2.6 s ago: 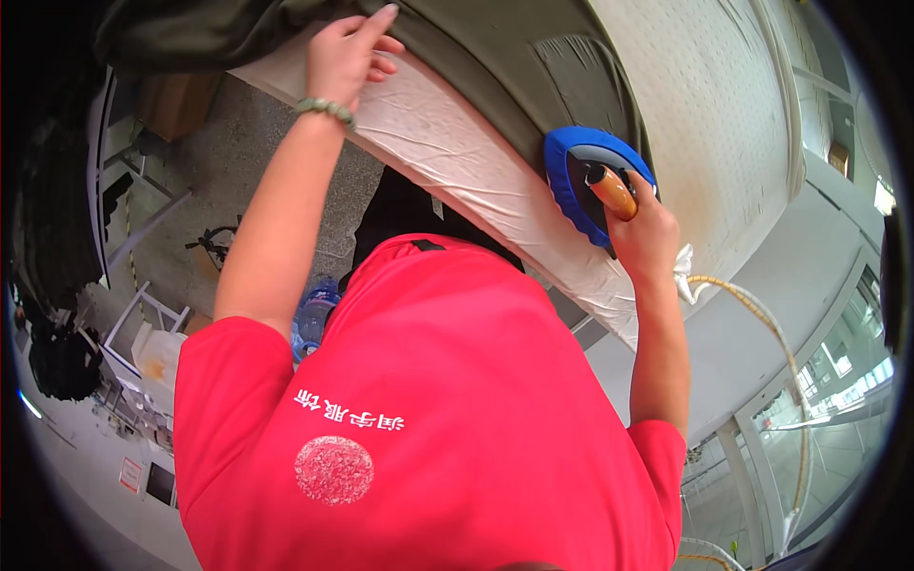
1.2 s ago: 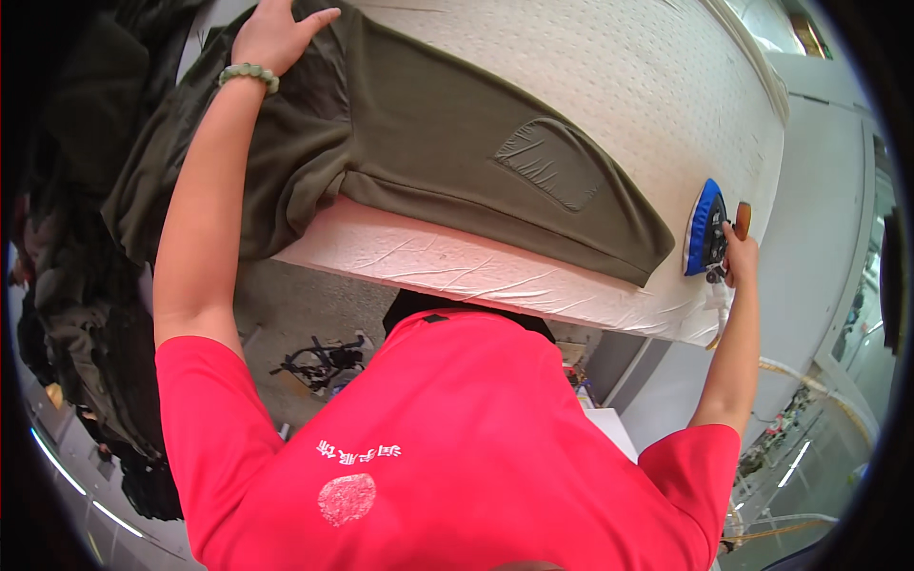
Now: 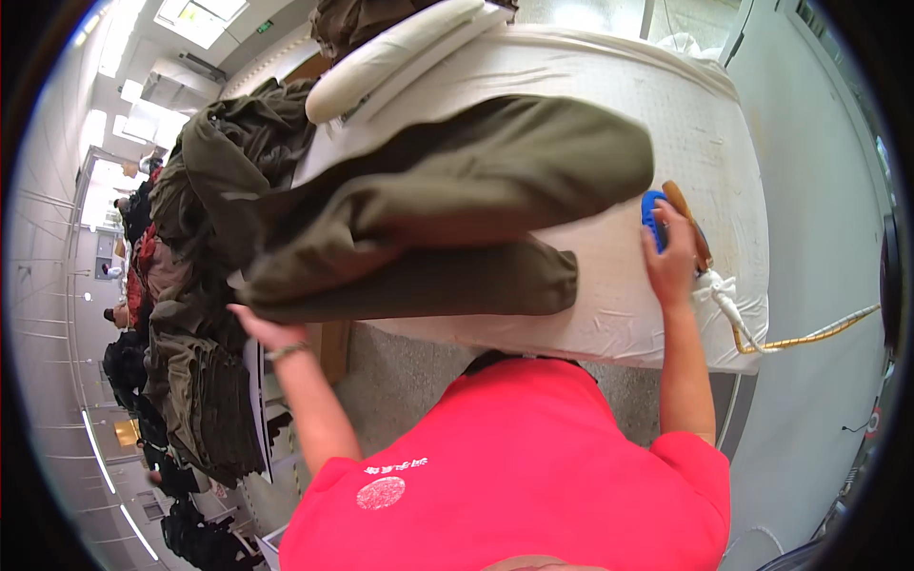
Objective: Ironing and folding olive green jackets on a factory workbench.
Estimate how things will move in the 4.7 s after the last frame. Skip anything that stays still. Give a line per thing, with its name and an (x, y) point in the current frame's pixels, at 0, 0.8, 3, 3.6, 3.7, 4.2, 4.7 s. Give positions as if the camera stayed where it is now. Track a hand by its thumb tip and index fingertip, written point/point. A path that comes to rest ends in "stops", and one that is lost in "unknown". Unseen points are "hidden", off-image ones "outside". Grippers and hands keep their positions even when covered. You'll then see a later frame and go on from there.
olive green jacket: (421, 214) (385, 234) (388, 39) (464, 193) (469, 210) stops
cream padded sleeve ironing arm: (393, 57) (393, 57) (393, 57) (393, 57) (393, 57) (393, 57) (332, 80)
left hand: (240, 300)/(260, 273) (238, 331)/(252, 316) (118, 64)/(129, 36) (343, 268)/(349, 270) (351, 290)/(355, 293) (344, 123)/(358, 141) (337, 97)/(336, 113)
right hand: (639, 231)/(651, 205) (510, 233)/(503, 237) unknown

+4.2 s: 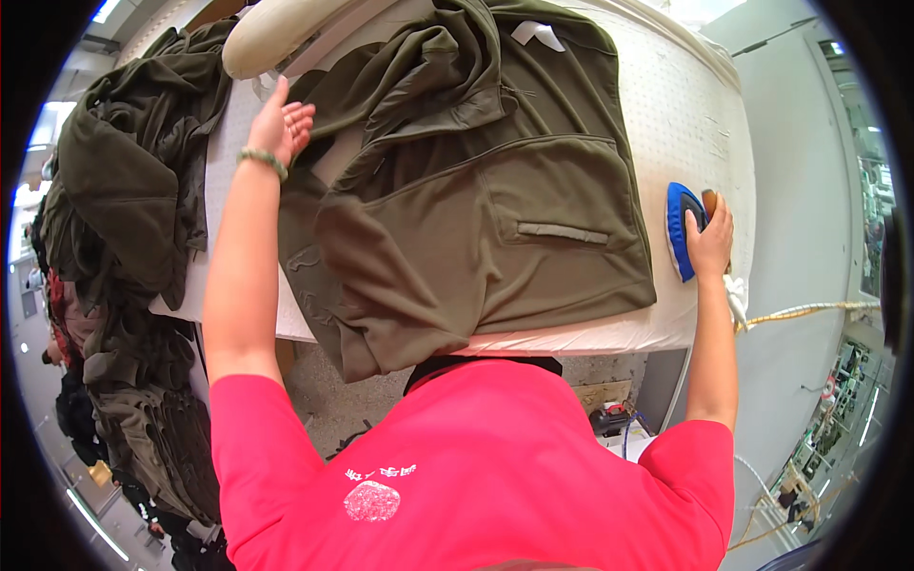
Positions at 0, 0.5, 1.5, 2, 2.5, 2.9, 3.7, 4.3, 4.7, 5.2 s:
blue steam iron with wooden handle: (693, 231) (698, 211) stops
olive green jacket: (464, 193) (464, 193) (466, 177) (468, 179) (487, 175) (467, 171) (475, 165) (494, 186) (501, 189) (494, 210)
cream padded sleeve ironing arm: (283, 27) (263, 16) outside stops
left hand: (283, 80)/(301, 104) (263, 43)/(260, 65) (272, 114)/(273, 113) (315, 205)/(298, 185) (303, 106)/(288, 94) (277, 241)/(279, 254) (420, 278)/(422, 271) (421, 226)/(424, 224) (394, 255)/(394, 236) (420, 277)/(401, 272)
right hand: (696, 211)/(719, 192) (707, 199)/(727, 183) (647, 54)/(651, 53) (608, 117)/(619, 109) (659, 134)/(663, 133) (627, 257)/(630, 258) (631, 254)/(627, 256) (675, 261)/(663, 266) (661, 267)/(652, 277) (624, 287)/(629, 291)

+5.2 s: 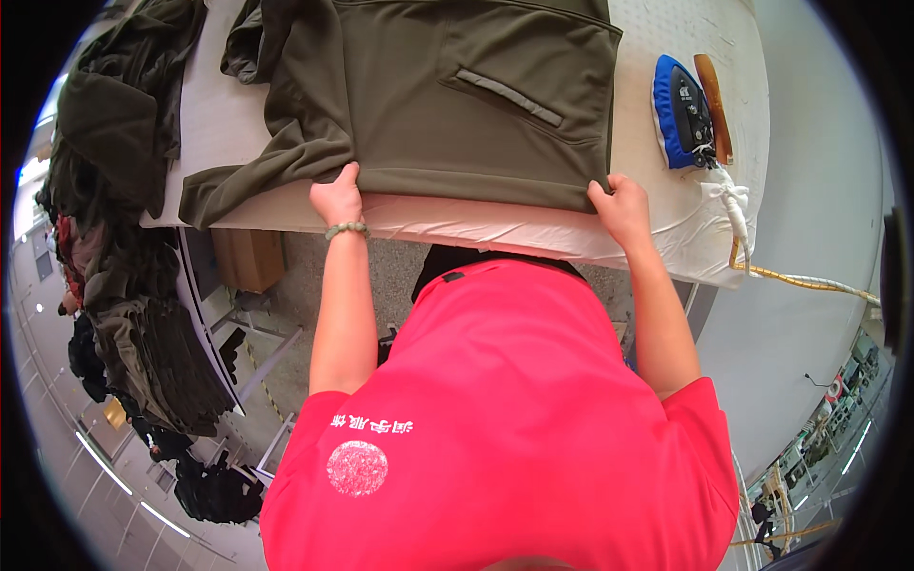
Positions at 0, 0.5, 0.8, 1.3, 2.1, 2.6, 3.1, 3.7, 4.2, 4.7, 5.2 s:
blue steam iron with wooden handle: (690, 113) (690, 113) (690, 113) (690, 113) (690, 113) (690, 113) (684, 110) (569, 115) (411, 168) (505, 96) (649, 118)
olive green jacket: (436, 93) (429, 105) (425, 105) (421, 97) (442, 100) (442, 101) (446, 114) (428, 133) (398, 106) (406, 127) (420, 112)
left hand: (353, 160)/(338, 158) (352, 180)/(342, 189) (411, 172)/(399, 166) (429, 139)/(435, 119) (490, 114)/(484, 72) (583, 205)/(592, 159) (518, 212)/(510, 158) (344, 174)/(349, 180) (350, 183)/(357, 190) (346, 190)/(354, 194) (357, 199)/(356, 207)
right hand: (588, 186)/(599, 194) (594, 186)/(611, 181) (486, 178)/(490, 172) (588, 151)/(595, 152) (584, 171)/(609, 135) (591, 194)/(600, 209) (693, 112)/(716, 95) (588, 123)/(599, 92) (426, 174)/(422, 146) (495, 86)/(525, 82) (649, 103)/(670, 108)

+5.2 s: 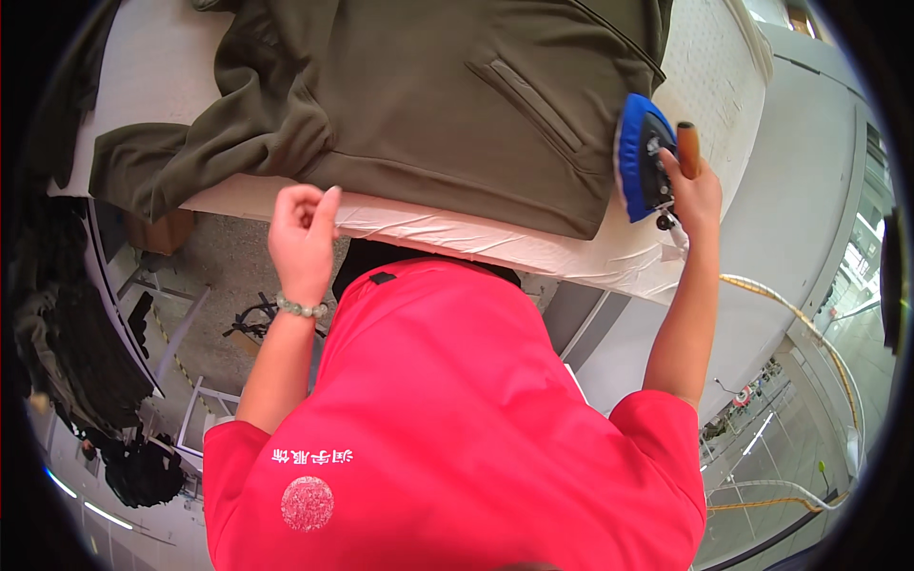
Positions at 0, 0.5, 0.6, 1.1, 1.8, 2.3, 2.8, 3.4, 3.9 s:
blue steam iron with wooden handle: (653, 160) (668, 179) stops
olive green jacket: (428, 93) (454, 98) (450, 101) (433, 47) outside (386, 37) (385, 37) (422, 49) (425, 62)
left hand: (330, 192)/(326, 200) (483, 70)/(431, 45) (476, 69)/(424, 45) outside unknown
right hand: (664, 152)/(674, 157) (546, 178)/(566, 140) (545, 177)/(565, 140) (627, 83)/(638, 60) (761, 150)/(772, 137) (599, 165)/(595, 173) (606, 160)/(600, 179) (593, 186)/(588, 208) (682, 180)/(704, 173)

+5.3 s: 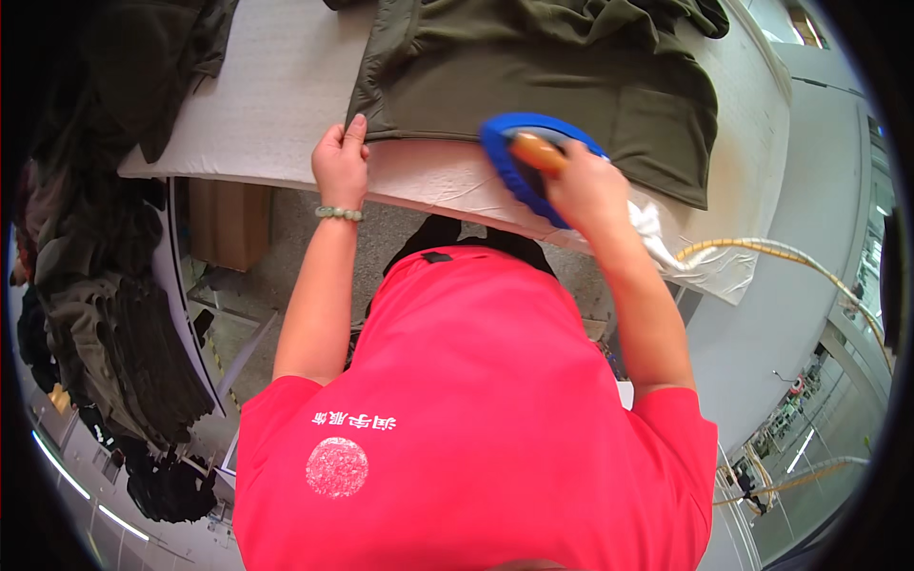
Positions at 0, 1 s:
blue steam iron with wooden handle: (543, 164) (726, 220)
olive green jacket: (536, 79) (560, 81)
right hand: (551, 168)/(569, 161) (685, 190)/(672, 206)

